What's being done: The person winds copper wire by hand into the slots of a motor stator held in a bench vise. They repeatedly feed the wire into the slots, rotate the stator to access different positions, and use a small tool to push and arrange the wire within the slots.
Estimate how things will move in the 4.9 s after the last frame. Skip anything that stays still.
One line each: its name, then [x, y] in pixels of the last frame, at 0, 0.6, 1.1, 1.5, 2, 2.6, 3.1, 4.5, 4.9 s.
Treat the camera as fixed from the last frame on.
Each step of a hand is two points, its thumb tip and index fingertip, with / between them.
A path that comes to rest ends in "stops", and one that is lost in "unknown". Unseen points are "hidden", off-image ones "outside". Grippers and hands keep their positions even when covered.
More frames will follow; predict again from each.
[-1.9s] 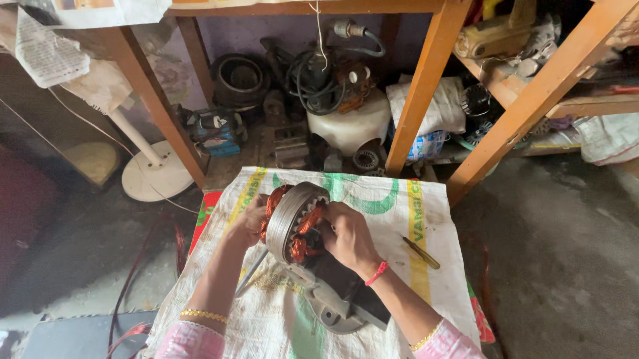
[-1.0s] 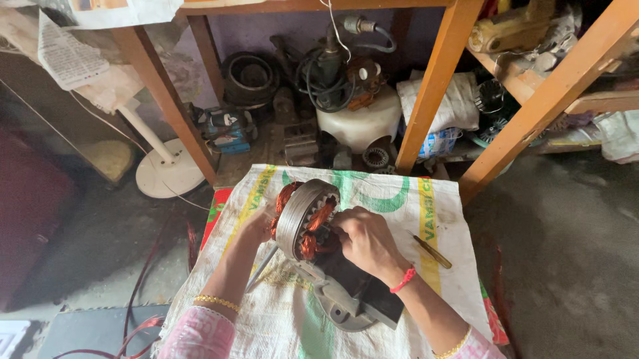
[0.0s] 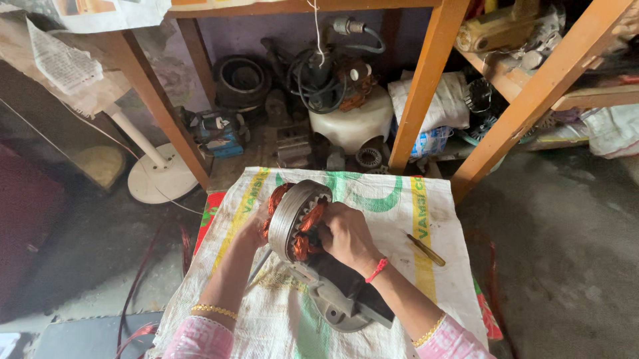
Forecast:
left hand: [290, 198]/[297, 192] [292, 198]/[299, 191] [291, 197]/[298, 189] [294, 197]/[303, 195] [290, 194]/[301, 200] [287, 196]/[297, 203] [295, 196]/[304, 200] [299, 190]/[313, 197] [285, 199]/[296, 205]
right hand: [324, 227]/[322, 223] [324, 224]/[326, 222] [322, 234]/[320, 223] [337, 238]/[323, 223] [336, 222]/[331, 218] [326, 222]/[323, 216] [322, 234]/[320, 225] [339, 227]/[331, 221] [325, 220]/[316, 209]

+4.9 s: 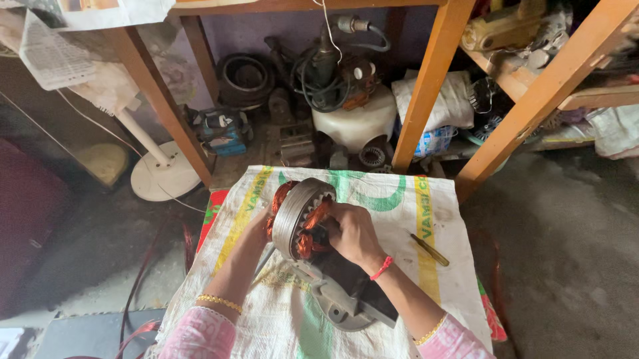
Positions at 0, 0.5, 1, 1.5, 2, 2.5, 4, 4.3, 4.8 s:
small flat bamboo stick: [332, 218] [334, 216] [337, 213] [356, 217] [339, 214] [342, 212] hidden hidden [335, 218]
left hand: [287, 199]/[298, 205] [298, 193]/[310, 199] [296, 193]/[307, 189] [300, 200]/[307, 193] [298, 201]/[306, 196] [341, 215]/[335, 180] [317, 231]/[293, 160] [306, 225]/[303, 175] [301, 212]/[302, 196]
right hand: [327, 220]/[319, 209] [329, 227]/[322, 216] [342, 216]/[336, 210] [362, 228]/[354, 222] [332, 226]/[332, 229] [343, 231]/[337, 228] stops

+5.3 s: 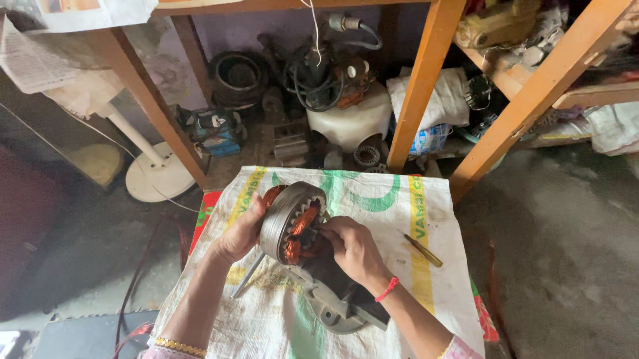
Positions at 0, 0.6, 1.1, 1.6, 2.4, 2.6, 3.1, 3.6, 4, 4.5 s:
small flat bamboo stick: [326, 218] hidden hidden hidden [325, 228] [326, 229] [326, 230] [326, 232] hidden hidden
left hand: [260, 198]/[286, 195] [282, 208]/[281, 201] [285, 214]/[291, 202] [278, 207]/[285, 209] [266, 210]/[277, 206] [269, 211]/[283, 208] [281, 207]/[290, 211] stops
right hand: [330, 232]/[324, 226] [324, 224]/[319, 216] [322, 241]/[310, 225] [329, 242]/[321, 235] [338, 229]/[330, 226] [326, 228]/[321, 220] [334, 233]/[319, 225] [340, 234]/[330, 228] [318, 231]/[314, 223] [321, 235]/[320, 236]

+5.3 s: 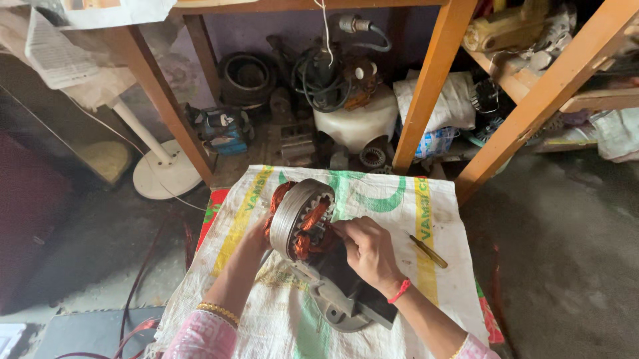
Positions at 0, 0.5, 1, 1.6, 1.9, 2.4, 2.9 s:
small flat bamboo stick: [333, 225] hidden hidden hidden [384, 234] [328, 180] [322, 178]
left hand: [283, 205]/[293, 210] [287, 206]/[295, 210] [290, 210]/[299, 212] [287, 205]/[295, 208] [288, 202]/[297, 198] [287, 218]/[278, 183] [298, 216]/[297, 189]
right hand: [347, 234]/[335, 225] [326, 230]/[322, 223] [333, 236]/[321, 222] [345, 239]/[331, 225] [391, 236]/[387, 231] [321, 219]/[321, 185] [337, 195]/[316, 186]

